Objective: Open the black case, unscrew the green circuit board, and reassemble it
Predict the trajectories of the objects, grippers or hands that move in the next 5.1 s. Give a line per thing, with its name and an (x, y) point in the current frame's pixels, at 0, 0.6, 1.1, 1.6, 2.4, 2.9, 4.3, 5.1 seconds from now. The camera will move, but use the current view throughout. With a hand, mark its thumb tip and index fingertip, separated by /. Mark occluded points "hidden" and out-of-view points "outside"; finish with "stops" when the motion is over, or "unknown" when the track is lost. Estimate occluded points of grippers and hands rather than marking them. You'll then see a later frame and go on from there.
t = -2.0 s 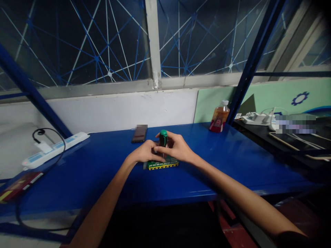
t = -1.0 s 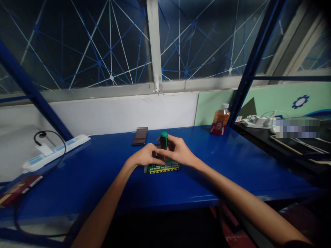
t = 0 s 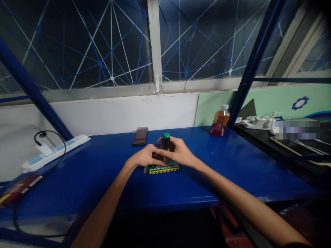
green and black screwdriver: (166, 143) (165, 143) (165, 143) (161, 143) (166, 143) (165, 142) (202, 118) (154, 134)
left hand: (165, 166)/(163, 164) (164, 164)/(163, 163) (164, 165)/(164, 164) (164, 165)/(165, 163) (164, 165)/(164, 164) (164, 164)/(164, 163) (187, 154)/(187, 155) (150, 155)/(153, 153)
right hand: (158, 152)/(158, 144) (158, 152)/(159, 145) (158, 152)/(158, 145) (158, 153)/(161, 150) (158, 151)/(159, 146) (158, 151)/(159, 147) (196, 118)/(198, 121) (149, 139)/(153, 141)

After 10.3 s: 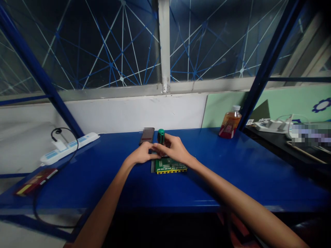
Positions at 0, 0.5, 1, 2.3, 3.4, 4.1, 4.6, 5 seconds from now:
green and black screwdriver: (161, 138) (162, 138) (162, 137) (163, 137) (162, 137) (166, 133) (193, 125) (204, 142)
left hand: (161, 158)/(162, 156) (161, 157)/(162, 155) (161, 157)/(161, 157) (160, 156)/(162, 156) (160, 156)/(161, 155) (160, 155)/(161, 156) (160, 147)/(162, 147) (163, 150)/(164, 152)
right hand: (156, 145)/(161, 146) (157, 145)/(160, 140) (158, 143)/(161, 141) (159, 142)/(163, 142) (158, 142)/(164, 142) (162, 137)/(168, 138) (189, 127)/(190, 125) (201, 143)/(202, 141)

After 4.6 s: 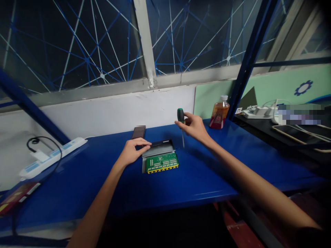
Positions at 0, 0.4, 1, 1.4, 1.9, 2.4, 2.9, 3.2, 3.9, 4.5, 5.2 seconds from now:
green and black screwdriver: (181, 121) (195, 136) (191, 141) (191, 140) (191, 140) hidden hidden hidden hidden hidden hidden
green circuit board with yellow ports: (162, 163) (162, 163) (164, 162) (164, 161) (155, 148) (157, 147) (158, 145) (159, 140) (161, 138) stops
left hand: (150, 146)/(152, 146) (154, 149)/(155, 151) (158, 170)/(160, 158) (161, 172)/(162, 156) (154, 157)/(153, 142) (154, 155)/(154, 141) (157, 153)/(157, 138) (153, 148)/(153, 133) (151, 147)/(150, 137) (151, 138)/(149, 154) (148, 137)/(148, 154)
right hand: (177, 123)/(179, 120) (193, 137)/(193, 135) (187, 143)/(187, 135) (185, 140)/(188, 132) (187, 134)/(190, 127) (166, 155)/(161, 135) (170, 150)/(166, 135) (172, 142)/(168, 130) (171, 141)/(170, 132) (172, 130)/(173, 141) (173, 129)/(170, 138)

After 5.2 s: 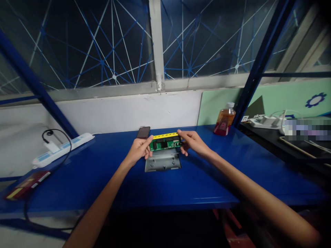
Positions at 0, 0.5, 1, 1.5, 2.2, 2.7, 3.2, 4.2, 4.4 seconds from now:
green circuit board with yellow ports: (166, 142) (166, 141) (167, 145) (170, 138) (172, 135) (175, 130) (172, 136) (166, 147) (165, 151)
grey metal case base plate: (163, 163) (163, 163) (163, 163) (163, 163) (161, 160) (159, 147) (164, 164) (149, 170) (149, 170)
left hand: (153, 137)/(151, 154) (155, 139)/(155, 149) (159, 152)/(159, 141) (150, 151)/(151, 149) (153, 149)/(154, 150) (149, 143)/(150, 144) (156, 153)/(157, 155) (154, 160)/(158, 141) (156, 163)/(160, 147)
right hand: (178, 132)/(174, 140) (179, 135)/(176, 138) (177, 148)/(174, 139) (179, 143)/(176, 133) (180, 141)/(178, 132) (183, 136)/(182, 127) (181, 140)/(180, 130) (175, 152)/(176, 144) (175, 158)/(175, 146)

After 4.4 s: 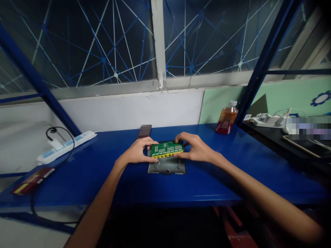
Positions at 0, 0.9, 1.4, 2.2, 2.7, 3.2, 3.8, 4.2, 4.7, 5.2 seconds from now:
green and black screwdriver: hidden (196, 143) (196, 143) (196, 143) (195, 140) (171, 135) (169, 139) (175, 133) (181, 131) (180, 133)
green circuit board with yellow ports: (167, 149) (167, 166) stops
left hand: (158, 161)/(161, 145) (157, 177)/(161, 158) (161, 174)/(164, 161) (158, 160)/(160, 155) (157, 156)/(159, 155) (156, 158)/(155, 158) (155, 157)/(156, 158) (156, 156)/(157, 158) (158, 155)/(159, 156) (167, 152)/(167, 152)
right hand: (177, 156)/(176, 145) (178, 176)/(178, 162) (178, 177)/(178, 161) (178, 160)/(178, 152) (190, 140)/(195, 139) (169, 136)/(171, 136) (167, 141)/(170, 140) (174, 133)/(176, 135) (180, 131)/(183, 133) (179, 131)/(181, 134)

